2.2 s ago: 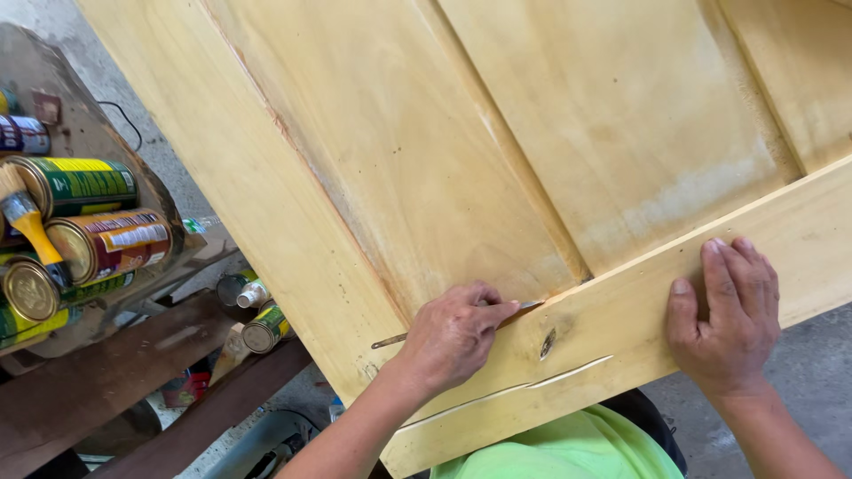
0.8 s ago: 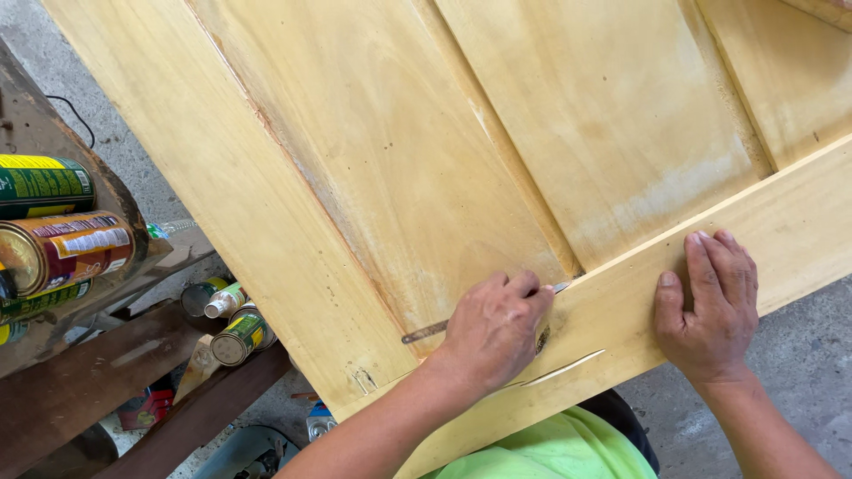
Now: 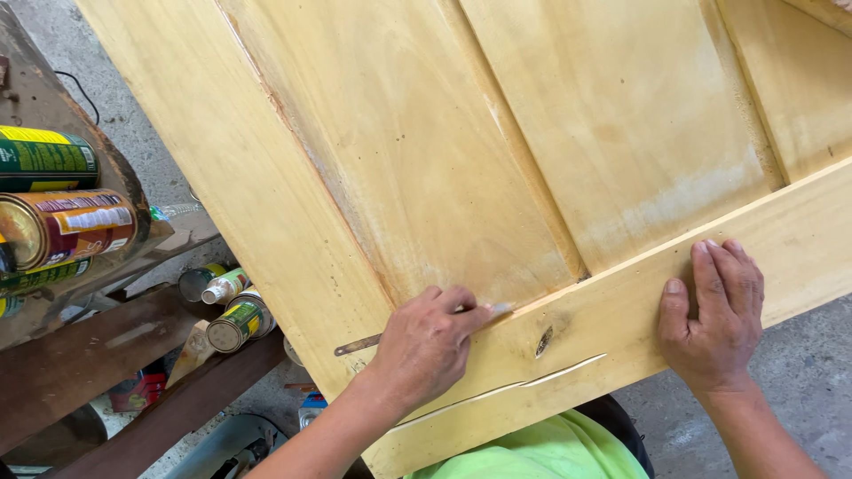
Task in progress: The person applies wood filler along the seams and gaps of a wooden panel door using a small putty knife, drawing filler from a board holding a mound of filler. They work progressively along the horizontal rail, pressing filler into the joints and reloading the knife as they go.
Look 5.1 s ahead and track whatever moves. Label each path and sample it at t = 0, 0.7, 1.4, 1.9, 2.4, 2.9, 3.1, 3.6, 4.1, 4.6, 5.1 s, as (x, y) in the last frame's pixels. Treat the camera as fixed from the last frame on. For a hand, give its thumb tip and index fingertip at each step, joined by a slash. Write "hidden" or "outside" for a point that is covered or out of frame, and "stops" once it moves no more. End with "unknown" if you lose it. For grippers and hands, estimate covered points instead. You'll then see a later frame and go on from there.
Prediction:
slim metal putty knife: (423, 330) (442, 329) (633, 237) (685, 211) outside outside outside outside outside outside outside
left hand: (467, 328)/(493, 312) (457, 346)/(474, 315) (449, 405)/(424, 384) (449, 392)/(426, 373) (435, 399)/(400, 396) (522, 366)/(442, 359) (527, 371)/(441, 363) (553, 413)/(435, 377) (654, 331)/(627, 299) outside (565, 329)/(523, 318)
right hand: (677, 280)/(697, 247) (623, 314)/(642, 284) (596, 282)/(563, 288) (658, 238)/(630, 236) outside outside outside outside/(839, 102) (847, 102)/(799, 99) outside (805, 176)/(752, 193)

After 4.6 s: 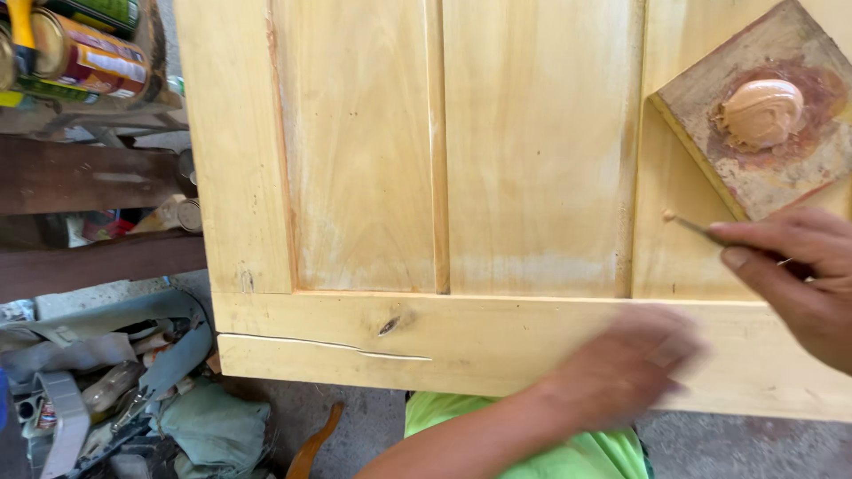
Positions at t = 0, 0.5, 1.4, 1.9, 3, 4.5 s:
slim metal putty knife: (785, 263) (643, 275) (580, 262) (594, 244) (582, 250) (799, 256)
left hand: (683, 390)/(702, 350) (373, 319)/(340, 293) (376, 311)/(344, 281) (375, 311)/(345, 283) (371, 312)/(342, 285) (364, 310)/(336, 285)
right hand: (727, 247)/(714, 223) (590, 294)/(563, 291) (537, 283)/(519, 290) (534, 271)/(513, 280) (535, 278)/(502, 293) (727, 223)/(708, 196)

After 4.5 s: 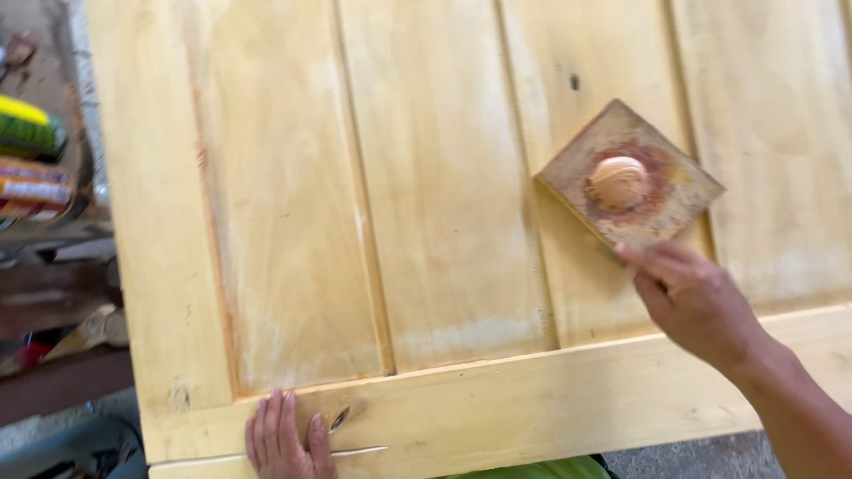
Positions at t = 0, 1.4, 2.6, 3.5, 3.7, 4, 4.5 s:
slim metal putty knife: (686, 293) (499, 323) (479, 332) (591, 324) (502, 333) (542, 329) (687, 271)
right hand: (627, 271)/(608, 250) (455, 353)/(437, 364) (442, 358)/(421, 358) (546, 341)/(535, 351) (453, 354)/(437, 350) (495, 354)/(476, 361) (654, 249)/(647, 230)

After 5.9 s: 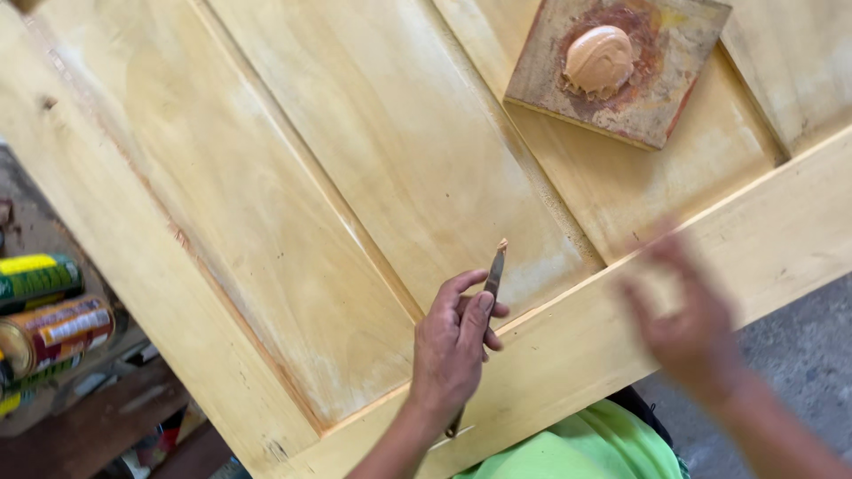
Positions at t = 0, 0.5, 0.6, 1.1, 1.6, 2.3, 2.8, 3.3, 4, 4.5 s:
slim metal putty knife: (478, 338) (416, 331) (435, 335) (460, 324) (439, 326) (451, 319) (485, 317) (469, 315) (463, 312) (461, 309)
left hand: (485, 302)/(482, 282) (437, 319)/(446, 296) (458, 321)/(469, 299) (496, 324)/(519, 311) (501, 320)/(518, 316) (489, 323)/(513, 315) (517, 318)/(540, 289) (511, 318)/(527, 302) (514, 308)/(538, 297) (504, 312)/(536, 302)
right hand: (620, 282)/(649, 239) (684, 237)/(743, 198) (684, 233)/(746, 193) (678, 233)/(732, 196) (679, 229)/(727, 194) (684, 231)/(728, 195) (694, 237)/(722, 206) stops

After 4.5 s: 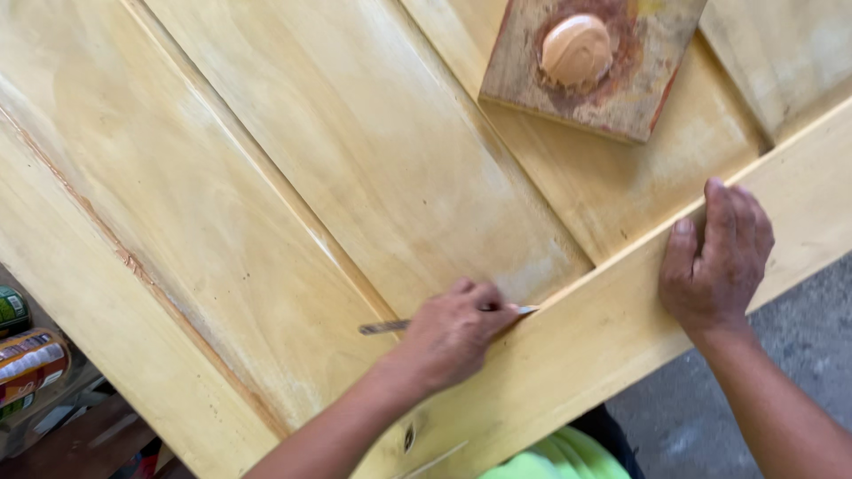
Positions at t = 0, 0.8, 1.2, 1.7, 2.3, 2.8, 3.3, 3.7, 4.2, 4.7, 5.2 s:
slim metal putty knife: (449, 319) (438, 345) (435, 345) (434, 345) (443, 333) (430, 348) (430, 345) (427, 354) (423, 349) (415, 372) (475, 163)
left hand: (495, 320)/(527, 307) (475, 355)/(490, 335) (478, 339)/(501, 326) (474, 345)/(499, 324) (477, 342)/(501, 307) (476, 344)/(504, 319) (469, 338)/(500, 321) (478, 342)/(498, 325) (464, 347)/(490, 322) (455, 368)/(478, 340) (520, 146)/(540, 120)
right hand: (684, 226)/(712, 194) (686, 230)/(713, 187) (687, 229)/(711, 190) (691, 232)/(705, 194) (690, 229)/(700, 189) (690, 231)/(702, 189) (691, 229)/(700, 193) (691, 230)/(699, 192) (689, 229)/(695, 192) (690, 232)/(695, 198) (683, 229)/(696, 189)

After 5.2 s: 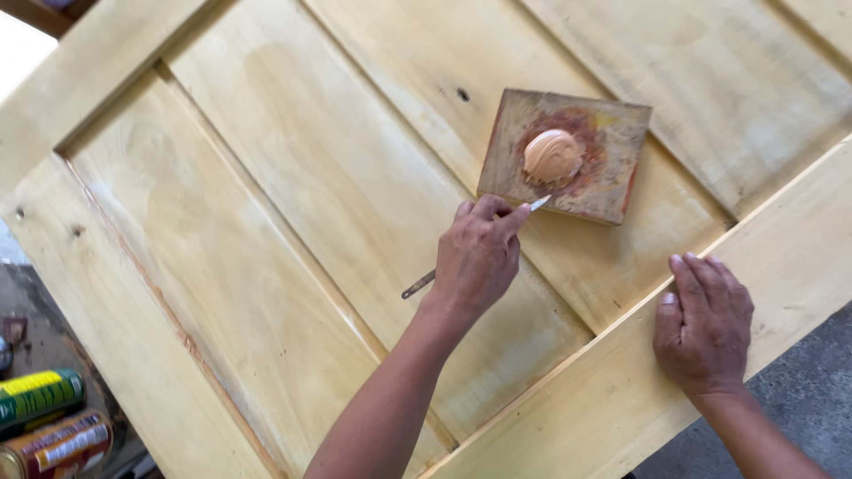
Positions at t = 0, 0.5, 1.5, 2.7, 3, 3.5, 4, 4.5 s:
slim metal putty knife: (477, 246) (471, 222) (494, 396) (469, 408) (465, 284) (470, 197) (461, 191) (458, 383)
left hand: (512, 231)/(527, 210) (510, 205)/(528, 189) (528, 390)/(546, 371) (509, 409)/(527, 392) (493, 265)/(509, 246) (505, 171)/(514, 154) (486, 174)/(502, 151) (496, 370)/(510, 350)
right hand: (672, 295)/(677, 259) (671, 296)/(675, 257) (674, 298)/(677, 265) (675, 300)/(675, 264) (669, 296)/(671, 265) (665, 298)/(667, 264) (666, 297)/(665, 264) (671, 305)/(669, 276)

